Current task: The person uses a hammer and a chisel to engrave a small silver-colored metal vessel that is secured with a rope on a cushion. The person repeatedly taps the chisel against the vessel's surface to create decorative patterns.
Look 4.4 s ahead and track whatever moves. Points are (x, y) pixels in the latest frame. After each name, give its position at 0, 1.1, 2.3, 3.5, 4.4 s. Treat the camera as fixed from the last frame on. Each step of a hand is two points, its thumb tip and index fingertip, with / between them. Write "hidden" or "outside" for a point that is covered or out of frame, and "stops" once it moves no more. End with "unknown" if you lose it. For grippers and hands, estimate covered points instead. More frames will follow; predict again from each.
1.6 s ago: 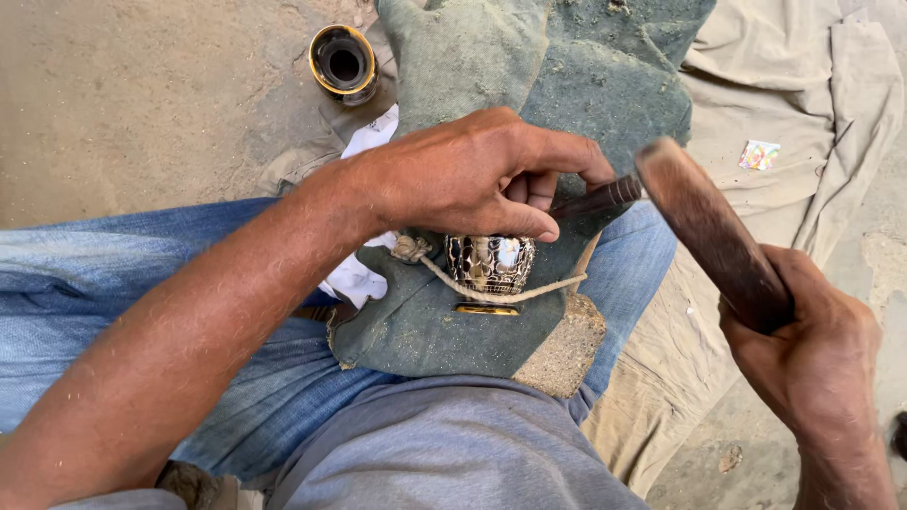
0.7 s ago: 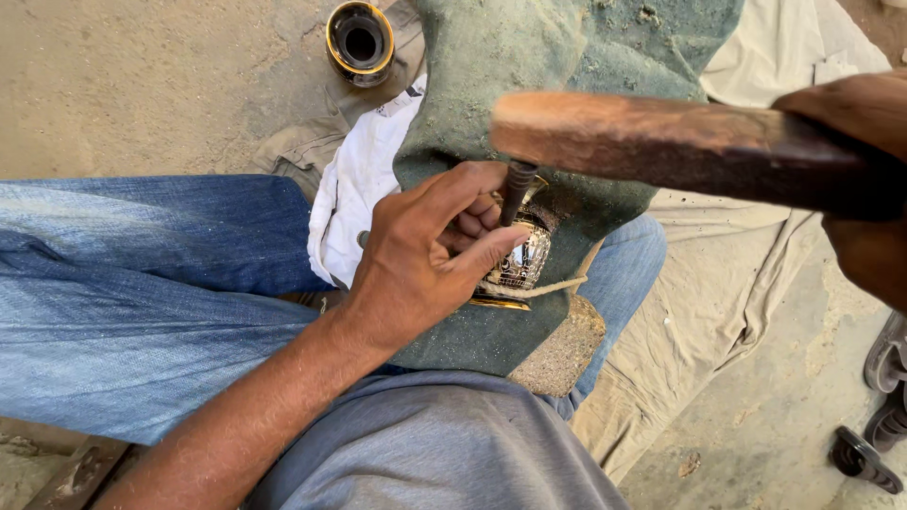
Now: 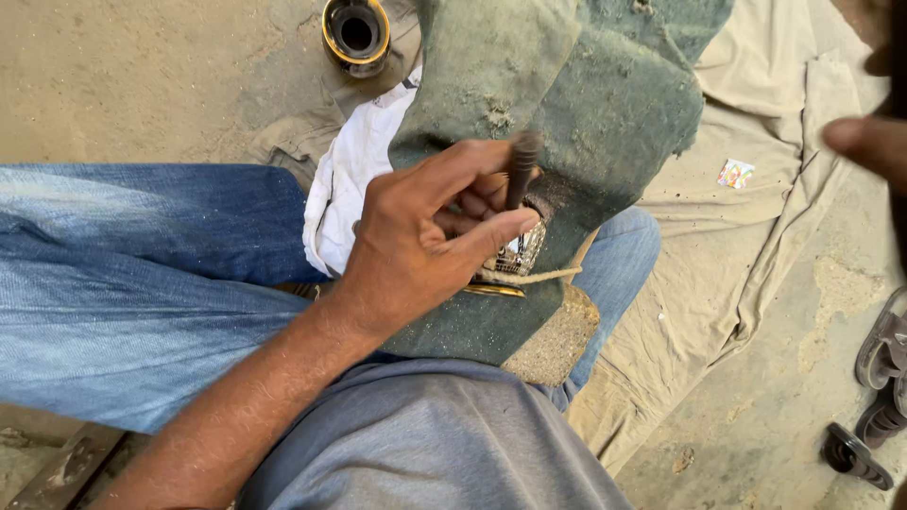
wooden mallet stick: hidden (822, 48) (760, 108) (733, 118) (786, 104)
dark-handled chisel: (520, 173) (520, 135) (549, 151) (548, 160) (526, 156)
left hand: (526, 224)/(516, 161) (524, 188)/(521, 123) (535, 204)/(548, 136) (544, 214)/(549, 142) (531, 208)/(525, 142)
right hand: (784, 165)/(813, 148) (734, 110)/(747, 94) (766, 223)/(789, 138) (740, 210)/(770, 120) (717, 181)/(730, 138)

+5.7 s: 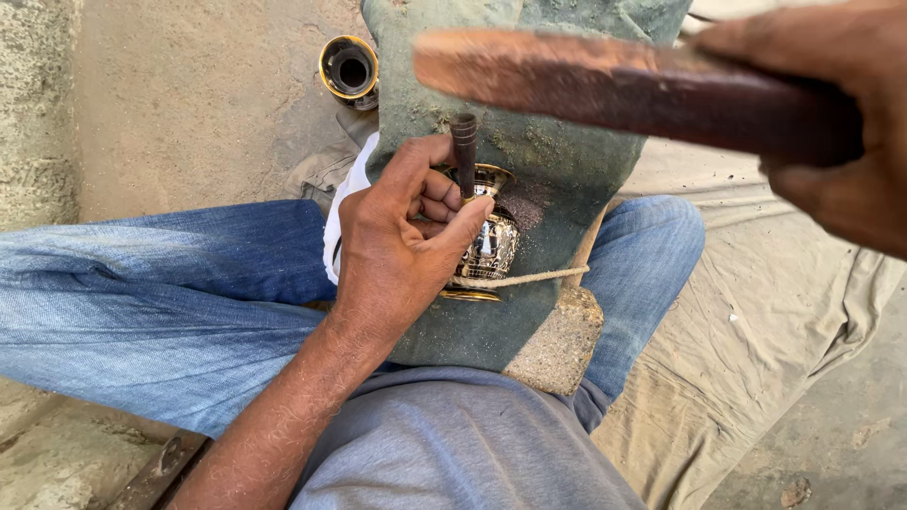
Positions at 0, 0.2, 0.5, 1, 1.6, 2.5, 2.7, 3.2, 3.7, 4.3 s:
wooden mallet stick: (645, 92) (852, 40) (804, 43) (685, 44) (827, 34) (746, 163) (735, 181) (749, 167) (861, 144) (777, 170)
dark-handled chisel: (465, 159) (464, 157) (464, 156) (456, 158) (457, 157) (538, 160) (541, 159) (541, 159) (541, 163) (553, 171)
left hand: (484, 202)/(468, 149) (481, 204)/(465, 147) (483, 204)/(466, 144) (483, 202)/(464, 158) (479, 205)/(460, 161) (519, 216)/(542, 141) (516, 216)/(539, 141) (512, 215)/(545, 136) (514, 213)/(552, 139) (521, 218)/(563, 145)
right hand: (741, 125)/(740, 51) (740, 123)/(735, 52) (715, 122)/(714, 49) (720, 125)/(713, 57) (695, 114)/(719, 61) (762, 258)/(787, 151) (766, 274)/(766, 175) (738, 266)/(775, 191) (756, 290)/(783, 274) (708, 269)/(752, 225)

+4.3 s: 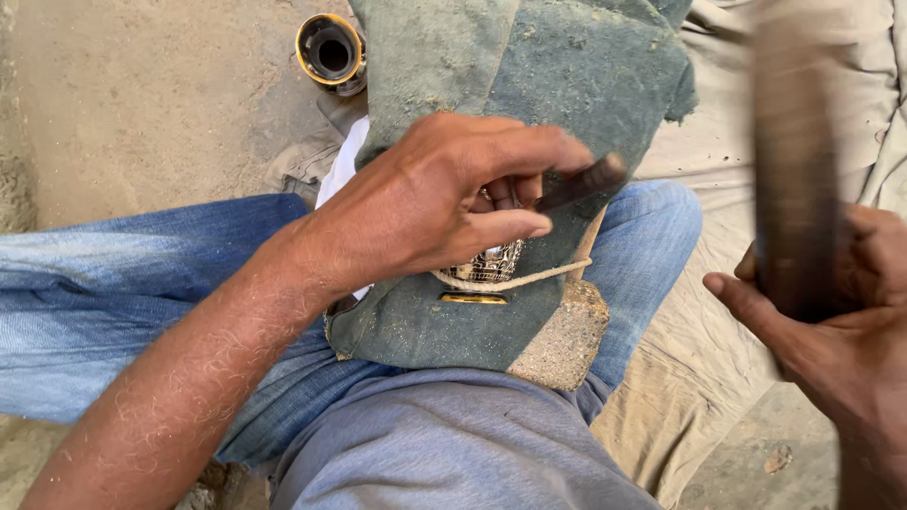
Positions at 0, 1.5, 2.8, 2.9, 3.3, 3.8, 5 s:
wooden mallet stick: (794, 177) (703, 252) (822, 219) (695, 198) (749, 173) (786, 173) (702, 182)
dark-handled chisel: (578, 187) (591, 210) (583, 182) (583, 183) (580, 176) (576, 177) (567, 175)
left hand: (543, 235)/(590, 160) (553, 239)/(594, 192) (548, 223)/(594, 159) (546, 223)/(594, 161) (545, 223)/(591, 159) (545, 223)/(587, 153) (541, 220)/(576, 147)
right hand: (724, 277)/(768, 232) (667, 312)/(682, 283) (713, 274)/(742, 233) (708, 275)/(724, 242) (714, 267)/(737, 224) (714, 272)/(729, 223) (735, 258)/(755, 206)

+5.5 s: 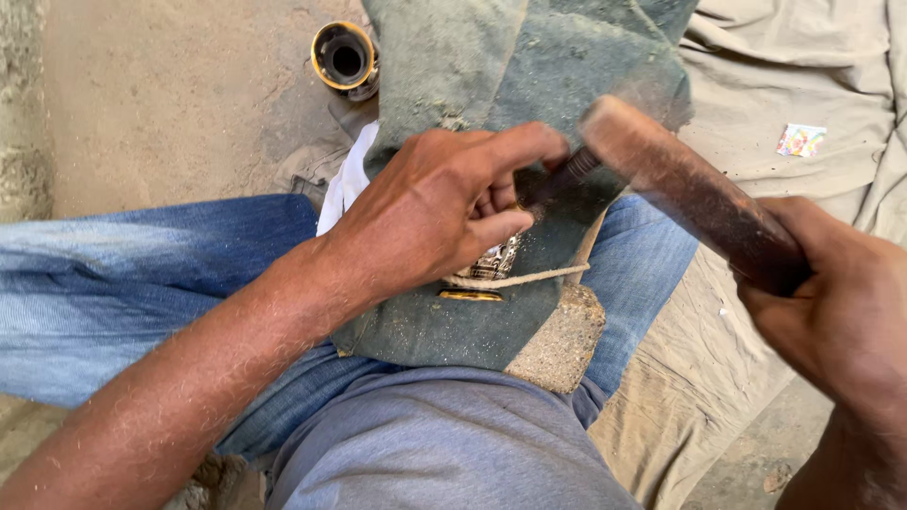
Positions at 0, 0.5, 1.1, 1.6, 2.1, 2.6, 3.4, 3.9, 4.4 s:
wooden mallet stick: (694, 194) (814, 146) (827, 159) (714, 204) (811, 171) (834, 140) (717, 49) (883, 230) (736, 187)
dark-handled chisel: (561, 180) (567, 173) (567, 173) (571, 179) (574, 186) (479, 166) (465, 171) (546, 183) (552, 190)
left hand: (534, 224)/(569, 154) (542, 218)/(570, 161) (540, 223)/(568, 156) (539, 226)/(576, 160) (537, 232)/(579, 168) (495, 215)/(479, 174) (494, 216)/(467, 173) (524, 230)/(547, 162) (532, 235)/(560, 161)
right hand: (726, 259)/(746, 210) (755, 263)/(774, 247) (744, 259)/(767, 222) (738, 260)/(759, 221) (739, 265)/(773, 221) (747, 245)/(784, 212) (787, 114)/(809, 96) (814, 199)/(839, 216) (781, 241)/(804, 214)

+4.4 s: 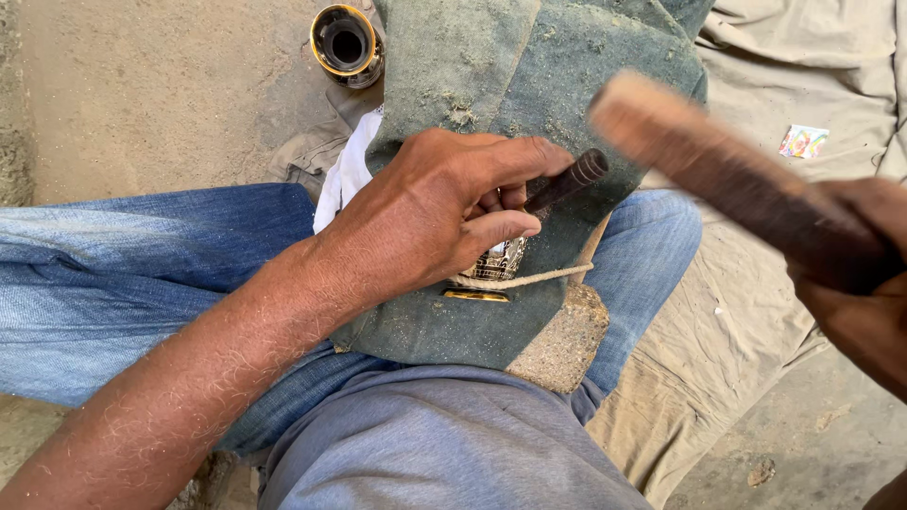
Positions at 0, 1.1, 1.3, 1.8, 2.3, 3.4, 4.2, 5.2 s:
wooden mallet stick: (744, 184) (826, 289) (842, 256) (724, 235) (865, 268) (707, 128) outside (717, 236)
dark-handled chisel: (564, 184) (583, 200) (588, 196) (588, 202) (565, 192) (490, 178) (546, 178) (564, 201)
left hand: (541, 230)/(574, 154) (547, 244)/(598, 182) (546, 241)/(589, 187) (548, 242)/(598, 185) (536, 243)/(577, 180) (507, 221)/(489, 183) (533, 232)/(544, 167) (536, 245)/(573, 181)
right hand: (787, 240)/(811, 214) (759, 280)/(805, 249) (744, 278)/(772, 273) (726, 313)/(736, 275) (776, 276)/(837, 231) (848, 172)/(850, 133) (887, 144)/outside (696, 337)/(724, 310)

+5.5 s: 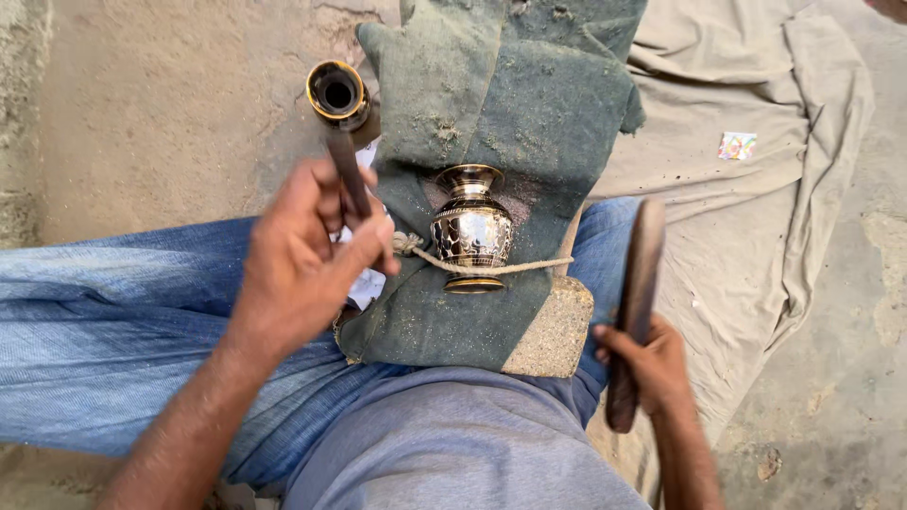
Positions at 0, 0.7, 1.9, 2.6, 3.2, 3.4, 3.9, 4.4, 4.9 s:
wooden mallet stick: (635, 312) (614, 332) (617, 306) (615, 304) (764, 235) (755, 182) (712, 154) (728, 159) (635, 220)
dark-handled chisel: (351, 181) (402, 319) hidden (404, 220) (499, 192) (494, 183) (511, 192) (508, 198) (510, 202)
left hand: (378, 228)/(367, 188) (406, 331)/(421, 309) (482, 292)/(448, 189) (414, 247)/(420, 209) (500, 236)/(501, 177) (504, 226)/(498, 174) (508, 234)/(514, 161) (501, 241)/(510, 173) (501, 241)/(517, 170)
right hand: (597, 327)/(610, 318) (576, 330)/(591, 319) (583, 307)/(590, 281) (581, 301)/(589, 279) (655, 312)/(679, 277) (681, 283)/(706, 250) (717, 235)/(730, 206) (683, 249)/(693, 198) (684, 264)/(690, 236)

